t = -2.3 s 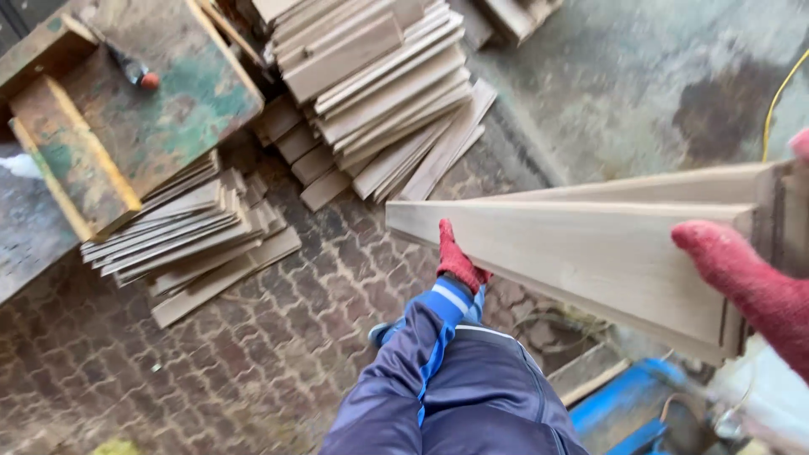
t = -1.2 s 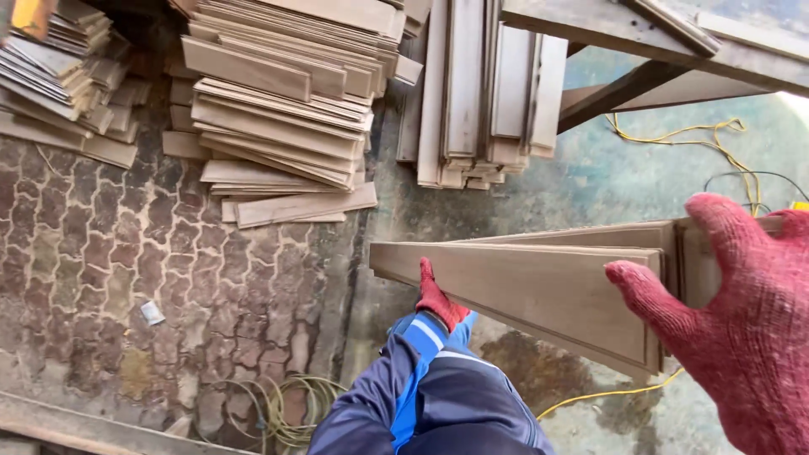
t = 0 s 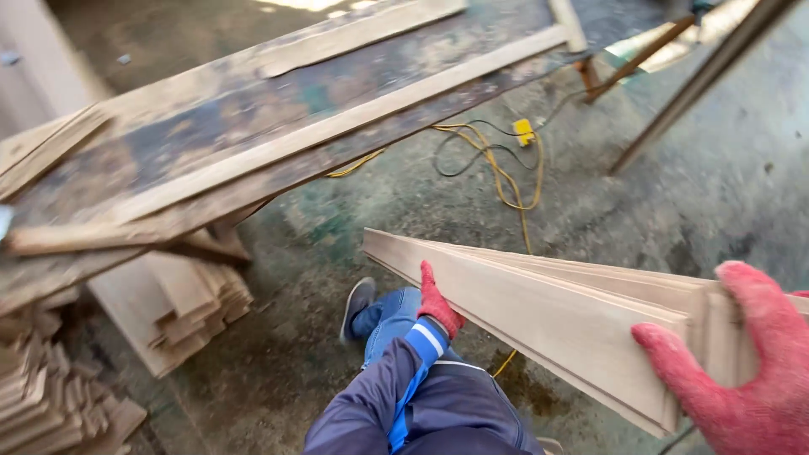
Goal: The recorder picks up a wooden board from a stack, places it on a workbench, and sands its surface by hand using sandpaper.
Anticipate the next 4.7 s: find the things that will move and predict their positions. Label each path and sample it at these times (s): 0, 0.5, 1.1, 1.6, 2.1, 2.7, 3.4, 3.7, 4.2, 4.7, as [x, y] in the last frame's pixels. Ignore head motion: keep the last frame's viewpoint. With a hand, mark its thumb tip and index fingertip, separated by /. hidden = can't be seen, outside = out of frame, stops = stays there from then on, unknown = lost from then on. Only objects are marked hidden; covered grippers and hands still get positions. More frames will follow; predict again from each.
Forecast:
bundle of long wooden boards: [537, 310] [694, 301] [796, 151] [793, 106] outside outside [746, 4] [750, 1] outside outside
left hand: [422, 266]/[454, 267] [589, 204]/[599, 232] [651, 173]/[671, 182] [670, 156]/[691, 154] [677, 123]/[667, 130] [547, 227]/[544, 230] [560, 245]/[549, 247] [568, 250]/[560, 258] [599, 248]/[592, 251] [603, 264]/[594, 266]

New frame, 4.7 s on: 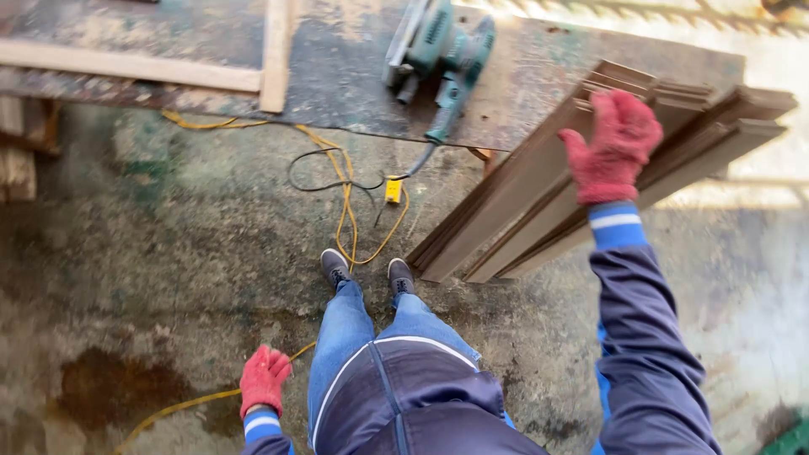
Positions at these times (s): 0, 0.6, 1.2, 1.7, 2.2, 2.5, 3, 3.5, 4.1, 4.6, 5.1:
bundle of long wooden boards: [521, 177] [433, 236] stops
long pale wooden board: hidden [444, 292] [108, 335] [44, 132] [124, 46] [5, 38] outside [1, 31] outside stops
left hand: [262, 350]/[266, 348] [245, 369]/[254, 367] [153, 346]/[163, 330] outside outside/[30, 57] outside outside outside outside outside outside
right hand: [558, 133]/[591, 97] [484, 298]/[480, 274] [56, 408]/[22, 348] unknown

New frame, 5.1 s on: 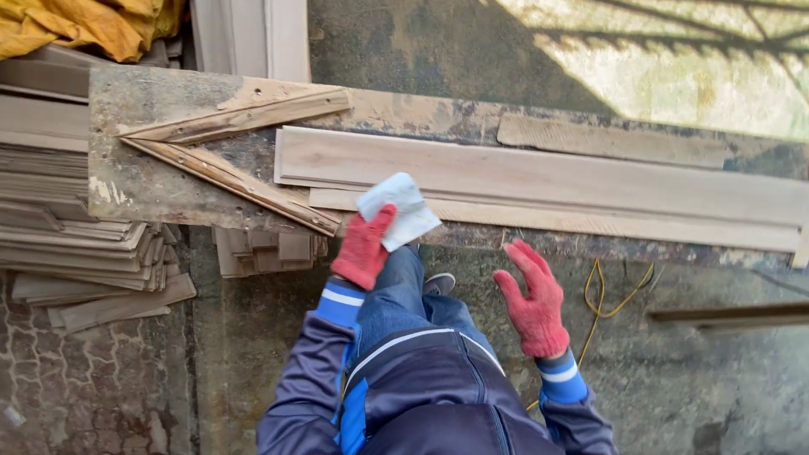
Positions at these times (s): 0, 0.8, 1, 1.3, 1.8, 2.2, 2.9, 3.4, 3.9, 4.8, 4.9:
long pale wooden board: [544, 183] [544, 183] [544, 183] [523, 174] [539, 182] [502, 188] [489, 179] [506, 183] [502, 188] [509, 195] [503, 188]
light blue sandpaper piece: [398, 211] [431, 213] [545, 188] [372, 163] [501, 167] [293, 141] [242, 151] [306, 200] [263, 135] [216, 117] [222, 161]
left hand: [389, 204]/[384, 199] [397, 197]/[390, 184] [285, 144]/[271, 129] [264, 131]/[272, 133] [270, 141]/[274, 124] [226, 145]/[285, 142] [183, 132]/[254, 114] [218, 141]/[286, 126] [199, 149]/[276, 129] [201, 154]/[279, 137] [199, 154]/[277, 136]
right hand: [496, 273]/[508, 247] [439, 210]/[439, 209] [535, 178]/[566, 162] [344, 192]/[376, 141] [470, 174]/[497, 150] [267, 176]/[271, 138] [209, 209]/[220, 144] [308, 219]/[275, 190] [262, 160]/[242, 157] [199, 163]/[214, 161] [205, 186]/[216, 184]

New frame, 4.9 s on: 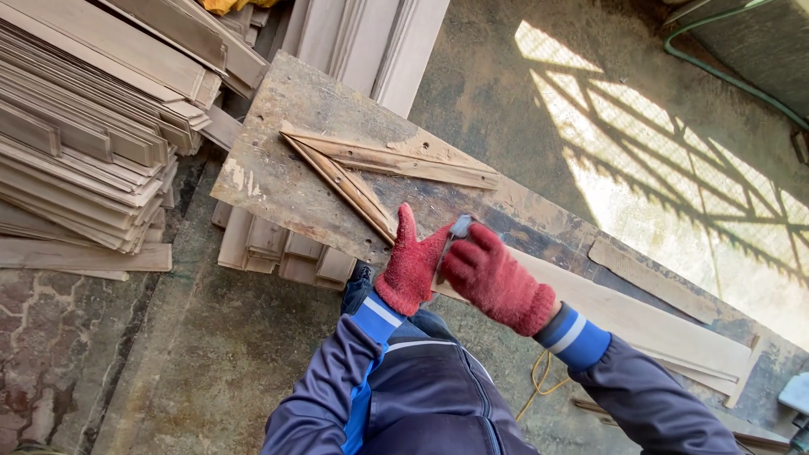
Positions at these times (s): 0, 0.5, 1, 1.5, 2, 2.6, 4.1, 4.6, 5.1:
light blue sandpaper piece: [459, 238] [510, 196] [457, 248] [591, 164] [482, 235] [556, 193] [537, 185] [458, 248] [446, 242]
right hand: [442, 257]/[454, 259] [478, 238]/[482, 219] [444, 269]/[450, 269] [537, 172]/[548, 181] [450, 270]/[445, 265] [507, 217]/[508, 213] [507, 206]/[499, 203] [428, 288]/[439, 247] [423, 283]/[436, 245]

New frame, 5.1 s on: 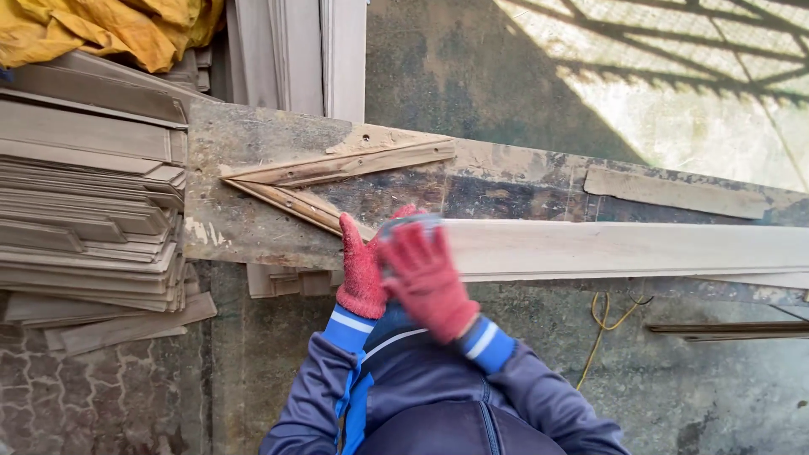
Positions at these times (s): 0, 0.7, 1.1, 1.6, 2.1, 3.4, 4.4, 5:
long pale wooden board: [604, 249] [603, 247] [601, 248] [601, 245] [591, 250] [622, 234] [609, 239] [620, 236]
light blue sandpaper piece: [408, 231] [447, 226] [419, 233] [508, 229] [491, 214] [468, 212] [447, 219] [486, 218]
left hand: [338, 215]/[408, 205] [336, 219]/[406, 207] [343, 220]/[406, 210] [342, 212]/[409, 203] [340, 213]/[411, 200] [375, 204]/[374, 211] [361, 269]/[366, 210] [386, 220]/[385, 207]
right hand: [399, 279]/[398, 238] [420, 273]/[420, 237] [398, 282]/[397, 243] [463, 273]/[473, 235] [451, 263]/[462, 220] [442, 254]/[450, 217] [433, 273]/[435, 233] [454, 265]/[457, 231]

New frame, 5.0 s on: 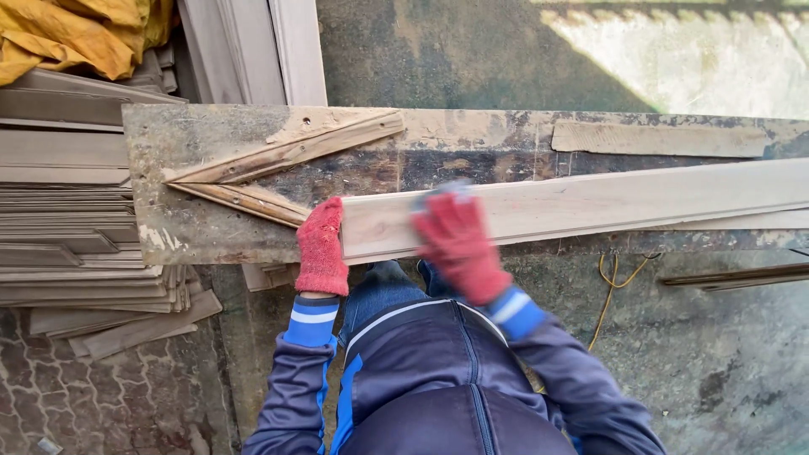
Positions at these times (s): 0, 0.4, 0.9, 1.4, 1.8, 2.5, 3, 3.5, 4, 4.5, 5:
long pale wooden board: [588, 205] [577, 210] [574, 196] [567, 196] [559, 193] [578, 193] [576, 191] [574, 195] [563, 191] [541, 192] [559, 193]
light blue sandpaper piece: [442, 200] [482, 211] [477, 213] [506, 217] [442, 226] [511, 213] [490, 221] [477, 217] [460, 213] [432, 221] [440, 220]
left hand: [339, 212]/[339, 199] [297, 191]/[335, 195] [343, 198]/[341, 199] [374, 195]/[362, 198] [376, 198]/[363, 202] [379, 199]/[370, 203] [381, 197]/[374, 199] [382, 198]/[371, 197] [372, 193]/[371, 190] [366, 193]/[368, 192] [381, 220]/[375, 211]
right hand: [415, 251]/[411, 217] [451, 256]/[449, 221] [447, 246]/[447, 218] [468, 242]/[475, 213] [429, 255]/[425, 234] [483, 242]/[482, 220] [473, 254]/[467, 232] [462, 247]/[455, 225] [441, 250]/[435, 227] [418, 258]/[408, 235] [420, 250]/[420, 225]

